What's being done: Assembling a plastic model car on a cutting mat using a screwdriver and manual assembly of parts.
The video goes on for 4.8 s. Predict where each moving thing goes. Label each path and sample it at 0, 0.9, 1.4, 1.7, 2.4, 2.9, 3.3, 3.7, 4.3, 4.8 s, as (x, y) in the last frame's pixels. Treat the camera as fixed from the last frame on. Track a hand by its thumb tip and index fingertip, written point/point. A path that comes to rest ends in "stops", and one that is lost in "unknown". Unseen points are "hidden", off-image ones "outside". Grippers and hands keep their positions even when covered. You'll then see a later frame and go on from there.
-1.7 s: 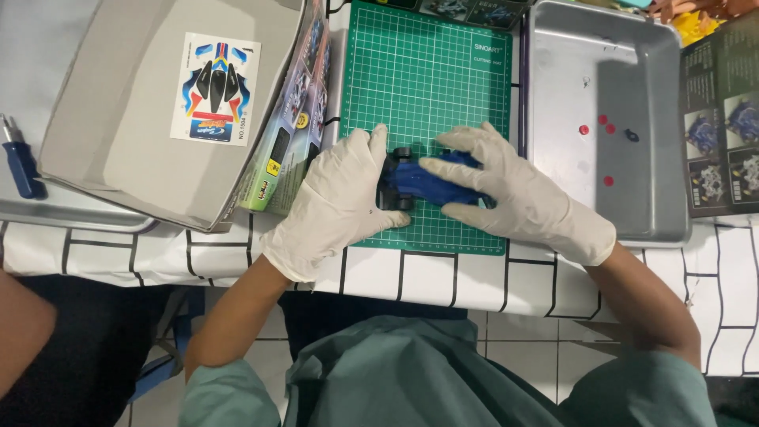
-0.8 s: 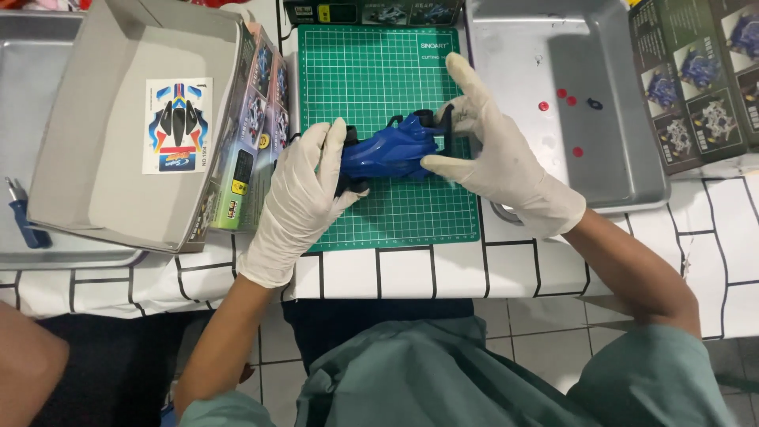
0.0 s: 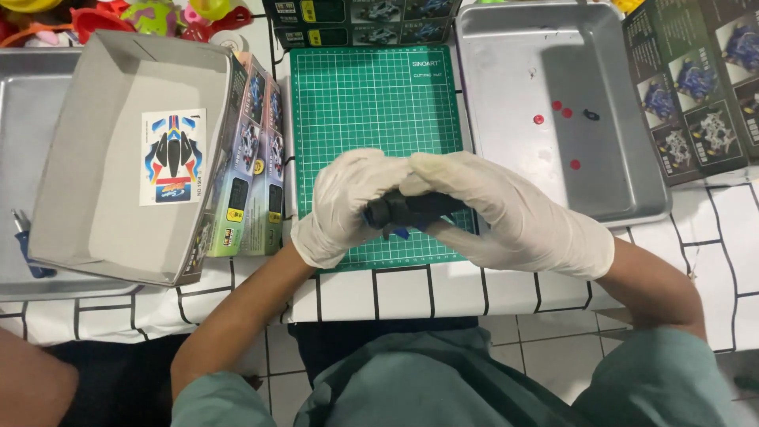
blue model car: (409, 211) (409, 200) (391, 171) (401, 175) (398, 168) (394, 171) (391, 169) (388, 170) (400, 187) (397, 198)
left hand: (409, 188)/(408, 165) (429, 243)/(409, 172) (402, 188)/(384, 150) (417, 184)/(389, 157) (413, 183)/(386, 156) (401, 184)/(386, 156) (399, 185)/(382, 154) (405, 192)/(380, 155) (414, 208)/(394, 173) (404, 213)/(398, 180)
right hand: (425, 218)/(422, 161) (416, 206)/(411, 172) (543, 92)/(541, 51) (591, 114)/(588, 119) (429, 170)/(437, 170) (437, 182)/(425, 176) (418, 169)/(414, 160) (420, 174)/(438, 136) (416, 197)/(417, 127) (417, 206)/(415, 177)

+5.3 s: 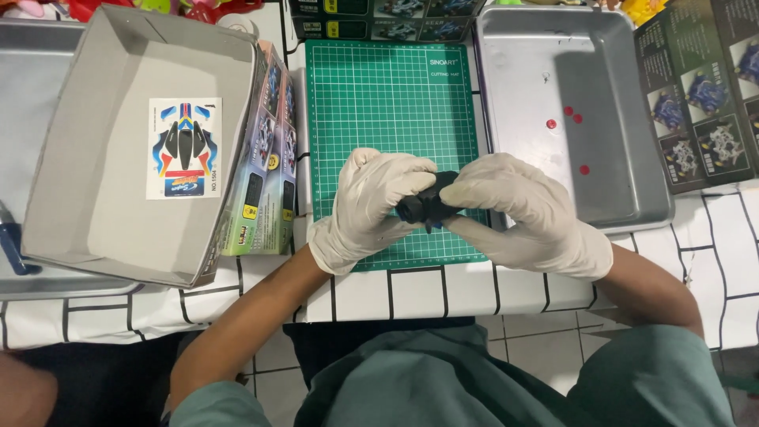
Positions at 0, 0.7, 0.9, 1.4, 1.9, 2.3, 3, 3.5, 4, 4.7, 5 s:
blue model car: (432, 202) (412, 140) (407, 161) (396, 180) (385, 193) (377, 219) (366, 233) (368, 232) (365, 231) (372, 186) (387, 168)
small red roller: (585, 170) (585, 170) (585, 170) (546, 188) (498, 211) (450, 234) (433, 215) (431, 216) (428, 214) (425, 155) (441, 140)
small red roller: (578, 119) (578, 119) (578, 119) (578, 119) (578, 119) (578, 119) (578, 119) (578, 119) (578, 119) (549, 138) (533, 148)
left hand: (439, 214)/(434, 183) (429, 156)/(404, 94) (428, 152)/(385, 102) (415, 159)/(395, 111) (408, 233)/(392, 167) (396, 266)/(399, 185) (373, 277)/(393, 198) (374, 275)/(390, 201) (373, 274)/(387, 200) (395, 225)/(387, 144) (409, 207)/(399, 127)
right hand: (439, 215)/(444, 193) (491, 144)/(526, 87) (594, 103)/(578, 88) (595, 170)/(584, 164) (542, 149)/(540, 138) (447, 245)/(450, 221) (435, 220)/(433, 203) (431, 217)/(429, 205) (431, 223)/(432, 204) (577, 136)/(576, 107) (573, 125)/(577, 105)

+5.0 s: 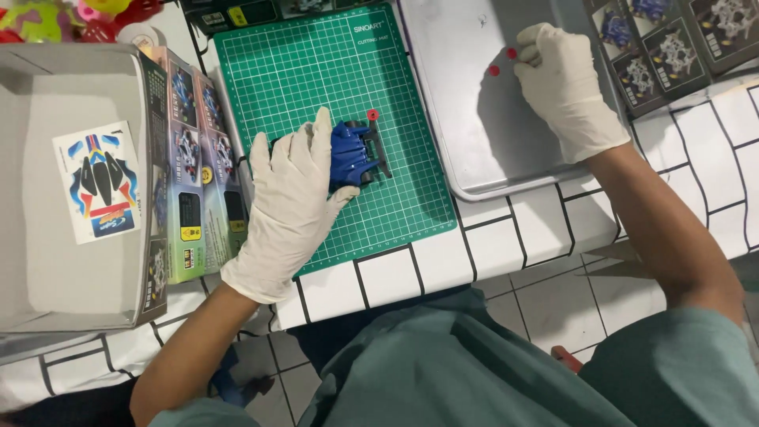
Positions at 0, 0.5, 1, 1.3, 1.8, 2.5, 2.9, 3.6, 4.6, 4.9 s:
blue model car: (323, 158) (313, 173) (311, 176) (312, 177) (313, 177) (357, 191) (339, 215) (333, 220) stops
small red roller: (372, 115) (353, 125) (350, 132) (351, 132) (352, 132) (410, 227) (378, 272) (367, 277) stops
small red roller: (466, 106) (432, 135) (378, 188) (375, 189) (377, 191) (353, 256) (312, 279) (304, 285) (307, 288) (308, 291)
small red roller: (511, 53) (511, 53) (511, 53) (511, 53) (511, 53) (512, 54) (461, 92) (363, 165) stops
left hand: (359, 192)/(321, 111) (350, 203)/(302, 127) (347, 206)/(296, 132) (349, 206)/(298, 133) (350, 210)/(306, 140) (315, 215)/(382, 198) (312, 244)/(355, 231) (337, 221)/(309, 137) (343, 226)/(310, 141) (343, 228)/(311, 143)
right hand: (519, 67)/(520, 43) (441, 137)/(436, 123) (383, 196)/(377, 172) (380, 195)/(379, 178) (392, 216)/(395, 197) (519, 63)/(511, 38) (528, 28)/(518, 17) (371, 166)/(355, 152) (370, 170)/(366, 150) (369, 172)/(362, 151)

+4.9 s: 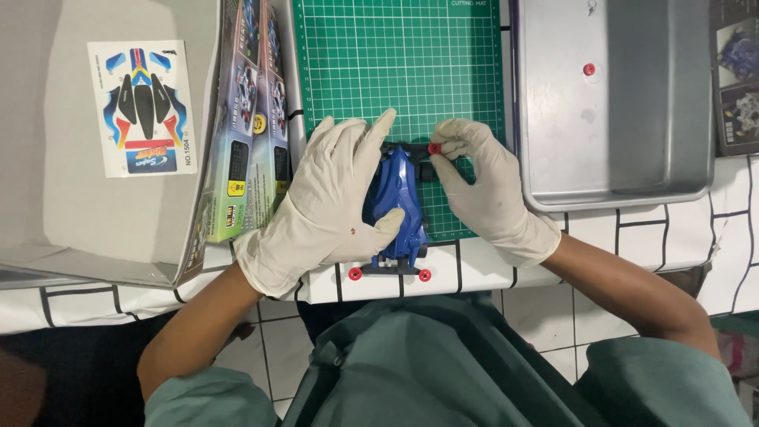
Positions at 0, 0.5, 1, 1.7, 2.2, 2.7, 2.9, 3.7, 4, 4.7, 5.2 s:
blue model car: (396, 208) (401, 214) (414, 211) (391, 219) (389, 216) (387, 219) (392, 216) (399, 178) (388, 182) (375, 205) (372, 207)
small red roller: (425, 275) (431, 282) (418, 284) hidden hidden hidden hidden hidden hidden (301, 228) (300, 229)
small red roller: (355, 274) (358, 280) hidden hidden (317, 196) (310, 197) (318, 198) (327, 155) (321, 139) (317, 156) (316, 155)
small red roller: (434, 148) (440, 152) (470, 168) (458, 242) (455, 239) (452, 240) (460, 240) (472, 195) (448, 220) (430, 251) (428, 251)
small red roller: (588, 69) (588, 69) (536, 111) (453, 179) (442, 171) (441, 172) (447, 173) (457, 127) (454, 150) (445, 183) (440, 185)
left hand: (401, 213)/(389, 112) (398, 209)/(380, 110) (440, 233)/(383, 213) (383, 253)/(388, 202) (385, 236)/(389, 201) (382, 223)/(382, 205) (363, 201)/(374, 208) (390, 169)/(403, 151) (369, 174)/(385, 180) (366, 184)/(377, 209) (356, 187)/(375, 211)
right hand: (437, 156)/(440, 132) (572, 132)/(566, 116) (604, 67)/(608, 85) (460, 184)/(451, 170) (446, 174)/(440, 162) (463, 213)/(487, 224) (618, 43)/(597, 44) outside (590, 84)/(585, 69) (455, 172)/(449, 172) (451, 178)/(441, 176)

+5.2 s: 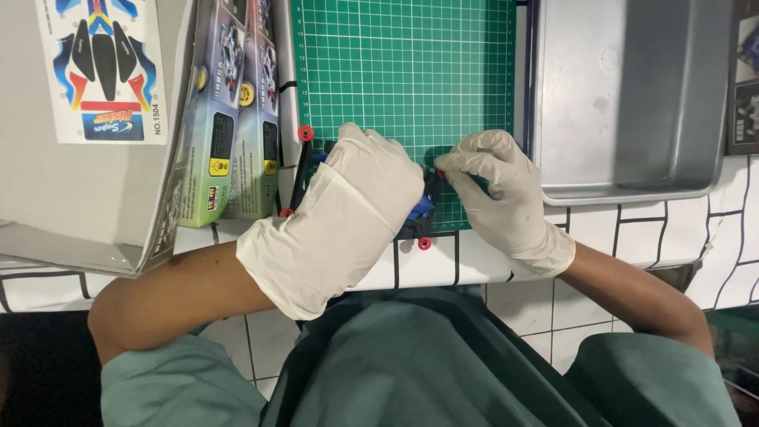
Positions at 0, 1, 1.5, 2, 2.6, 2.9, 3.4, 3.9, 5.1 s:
left hand: (349, 170)/(368, 197) (350, 172)/(367, 195) (353, 173)/(366, 196) (351, 170)/(367, 195) (352, 170)/(367, 197) (350, 171)/(367, 197) (353, 169)/(367, 195) (357, 170)/(367, 193) (347, 185)/(364, 192)
right hand: (451, 165)/(441, 163) (457, 171)/(449, 159) (461, 167)/(451, 157) (454, 167)/(438, 166) (452, 168)/(440, 165) (461, 170)/(442, 162) (456, 169)/(434, 168) (458, 161)/(436, 174) (545, 78)/(542, 49)

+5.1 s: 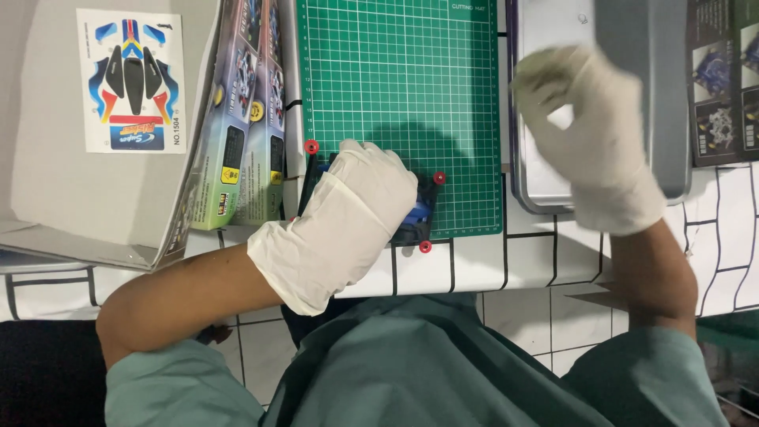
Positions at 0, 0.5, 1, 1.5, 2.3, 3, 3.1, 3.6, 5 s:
blue model car: (369, 200) (380, 158) (380, 150) (377, 150) stops
small red roller: (312, 147) (309, 125) (309, 114) stops
small red roller: (425, 247) (448, 186) (446, 182) (443, 183) (440, 184) (440, 185) (439, 185) (439, 185) hidden
small red roller: (439, 178) (441, 116) (442, 111) (438, 111) stops
tiny metal screw: (440, 177) (442, 114) (442, 109) (439, 109) stops
left hand: (349, 194)/(365, 200) (373, 146)/(385, 137) (371, 140)/(379, 140) (366, 138)/(375, 135) (364, 138)/(371, 141) (360, 136)/(368, 148) stops
right hand: (526, 96)/(522, 71) (593, 16)/(602, 20) (599, 33)/(614, 31) (453, 181)/(444, 163) (447, 181)/(435, 167) (449, 181)/(436, 167) (447, 179)/(435, 169) (446, 175)/(431, 171) (447, 175)/(432, 176)

